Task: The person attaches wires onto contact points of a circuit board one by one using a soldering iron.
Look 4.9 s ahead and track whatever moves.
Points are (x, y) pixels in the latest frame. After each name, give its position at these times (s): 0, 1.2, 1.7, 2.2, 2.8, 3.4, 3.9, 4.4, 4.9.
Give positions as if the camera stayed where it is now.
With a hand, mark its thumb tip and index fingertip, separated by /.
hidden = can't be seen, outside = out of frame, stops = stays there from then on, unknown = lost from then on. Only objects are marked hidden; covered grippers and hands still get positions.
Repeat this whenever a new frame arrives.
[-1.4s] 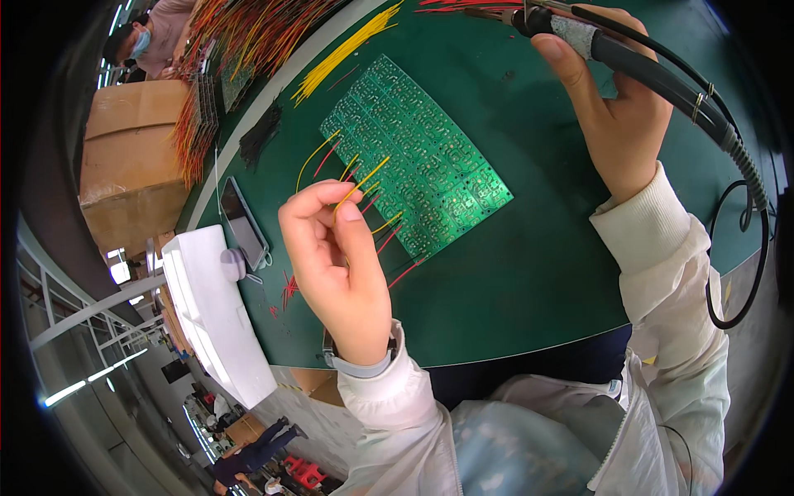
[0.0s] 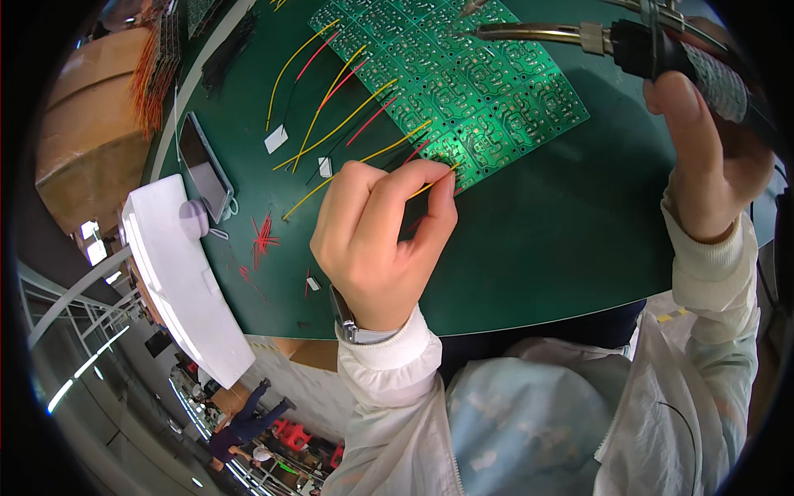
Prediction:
soldering iron with solder feed tube: (670, 60) (648, 168) (642, 174) (642, 179) (660, 162) hidden hidden hidden hidden
yellow wire: (424, 188) (424, 190) (424, 189) (425, 191) (427, 193) (380, 222) stops
left hand: (427, 178)/(433, 169) (439, 174)/(438, 170) (439, 176)/(438, 173) (436, 178)/(438, 173) (443, 186)/(442, 176) (422, 213)/(425, 187) outside unknown
right hand: (670, 98)/(690, 52) (644, 204)/(659, 127) (640, 215)/(656, 135) (643, 225)/(658, 144) (654, 208)/(677, 131) unknown

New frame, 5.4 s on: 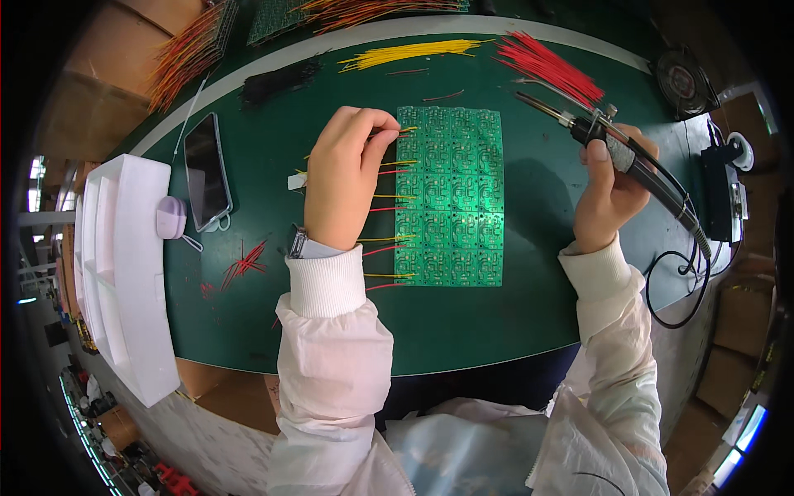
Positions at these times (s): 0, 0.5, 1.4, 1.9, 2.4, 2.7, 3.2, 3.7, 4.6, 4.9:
soldering iron with solder feed tube: (603, 140) (556, 134) (535, 139) (533, 140) (533, 142) (536, 142) (536, 142) (625, 97) (667, 128) (678, 136)
red wire: (376, 133) (316, 134) (320, 129) (319, 126) (318, 126) (318, 125) (318, 126) (305, 122) hidden hidden
left hand: (392, 130)/(387, 125) (408, 115)/(404, 106) (412, 122)/(413, 115) (410, 123)/(413, 115) unknown
right hand: (580, 140)/(609, 130) (553, 123)/(561, 112) (511, 140)/(536, 125) (508, 143)/(533, 128) (507, 144)/(536, 127) (508, 144)/(538, 128) (512, 142)/(540, 126) (613, 88)/(623, 88) (666, 109)/(667, 120) (674, 115)/(678, 130)

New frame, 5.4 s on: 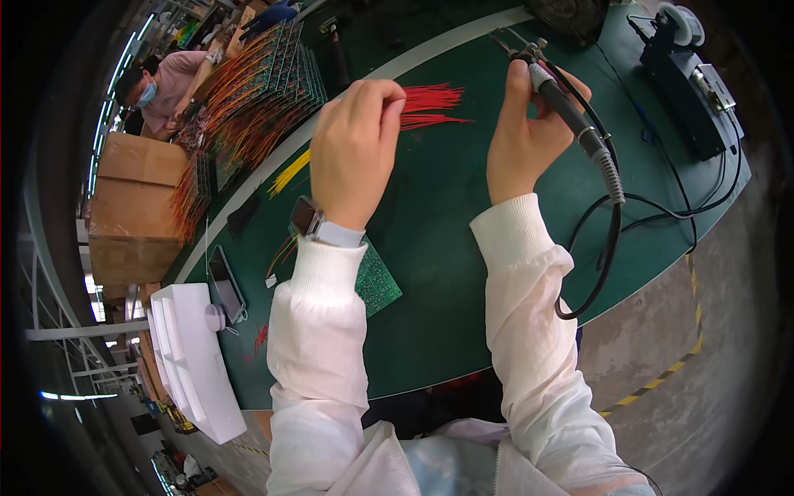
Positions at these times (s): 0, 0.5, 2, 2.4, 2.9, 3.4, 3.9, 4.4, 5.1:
soldering iron with solder feed tube: (538, 77) (416, 114) (365, 223) (363, 224) (363, 224) (363, 224) (361, 226) (433, 101) (500, 93)
red wire: hidden (287, 253) (312, 249) (313, 251) (281, 306) (281, 306) (282, 307) (288, 306) (316, 255)
left hand: (397, 109)/(392, 100) (296, 249)/(293, 247) (316, 247)/(310, 244) stops
right hand: (507, 61)/(539, 65) (397, 124)/(412, 107) (357, 236)/(366, 206) (355, 236)/(365, 206) unknown

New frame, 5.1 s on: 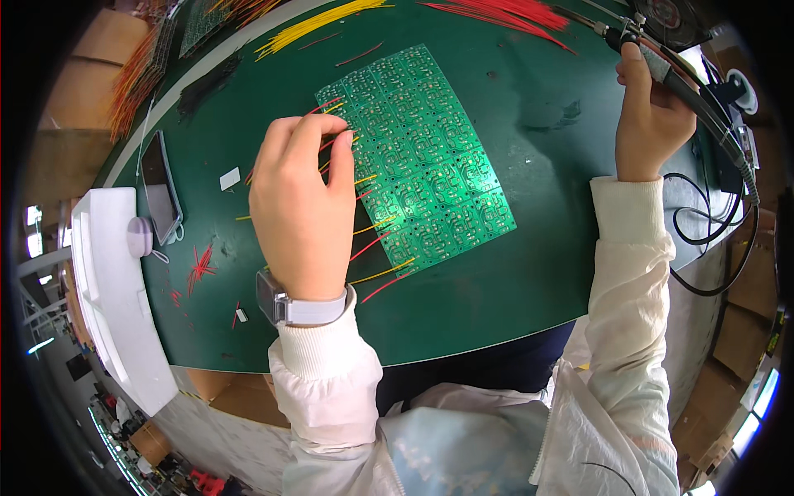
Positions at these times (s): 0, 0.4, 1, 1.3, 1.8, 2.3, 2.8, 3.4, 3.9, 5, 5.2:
soldering iron with solder feed tube: (643, 55) (657, 47) (674, 66) (673, 65) (675, 69) (648, 56) (535, 156) (523, 177) (518, 181) stops
red wire: (326, 144) hidden hidden hidden hidden hidden (342, 150) stops
red wire: hidden hidden hidden hidden hidden (358, 85) (342, 203) (381, 172) stops
left hand: (343, 134)/(336, 129) (516, 47)/(516, 38) (554, 37)/(549, 37) (550, 35)/(542, 39) (566, 30)/(560, 30) (385, 83)/(384, 68) (356, 193)/(355, 180) (357, 186)/(360, 172) stops
right hand: (632, 47)/(641, 45) (651, 45)/(659, 47) (659, 52)/(668, 53) (658, 51)/(668, 54) (660, 53)/(669, 54) (631, 46)/(642, 48) (509, 168)/(541, 129) (497, 202)/(534, 148) (492, 208)/(528, 154) stops

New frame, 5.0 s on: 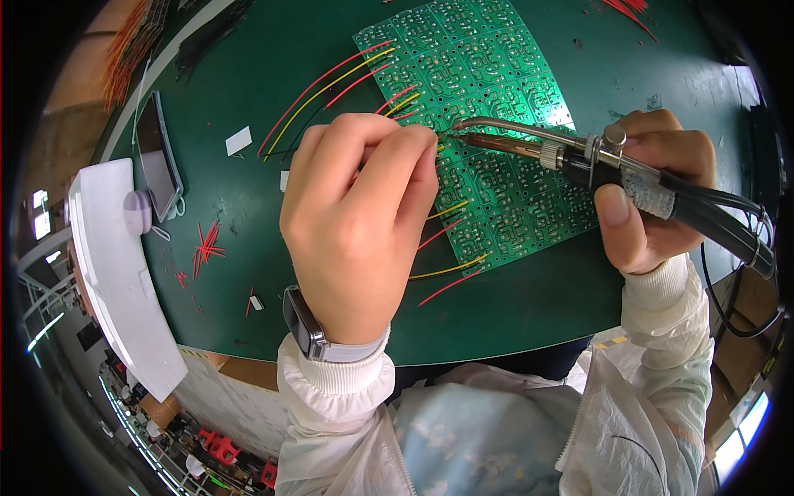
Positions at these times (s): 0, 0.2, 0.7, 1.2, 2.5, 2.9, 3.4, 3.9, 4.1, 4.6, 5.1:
soldering iron with solder feed tube: (614, 179) (616, 182) (639, 166) hidden hidden (735, 107) (645, 248) (636, 262) (633, 262) stops
red wire: (442, 134) (442, 135) (370, 170) hidden hidden (415, 148) stops
red wire: hidden hidden hidden hidden hidden (410, 203) (425, 231) (466, 193) stops
left hand: (406, 154)/(416, 137) (408, 154)/(418, 138) (407, 158)/(419, 141) (469, 125)/(474, 95) unknown
right hand: (578, 213)/(629, 146) (584, 214)/(632, 148) (607, 189)/(649, 135) unknown

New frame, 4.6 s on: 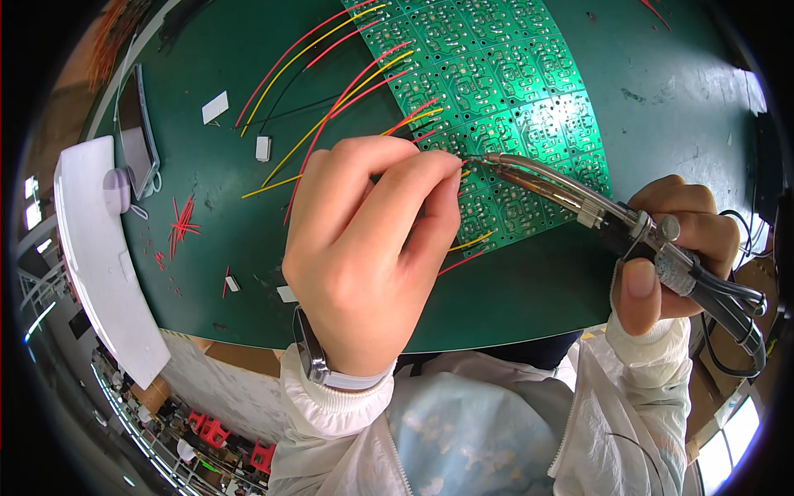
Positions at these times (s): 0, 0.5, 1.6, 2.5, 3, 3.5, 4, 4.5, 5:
soldering iron with solder feed tube: (648, 250) (646, 250) (655, 251) (733, 243) (714, 273) (715, 277) (694, 301) (655, 311) (642, 311)
red wire: hidden hidden hidden hidden hidden hidden (467, 225) (479, 223) (483, 220)
right hand: (620, 273)/(668, 225) (619, 273)/(665, 224) (627, 274)/(672, 224) (725, 265)/(749, 232) (696, 278)/(724, 262) (698, 284)/(727, 266) (674, 327)/(710, 279) (620, 337)/(674, 290) (616, 337)/(661, 288)

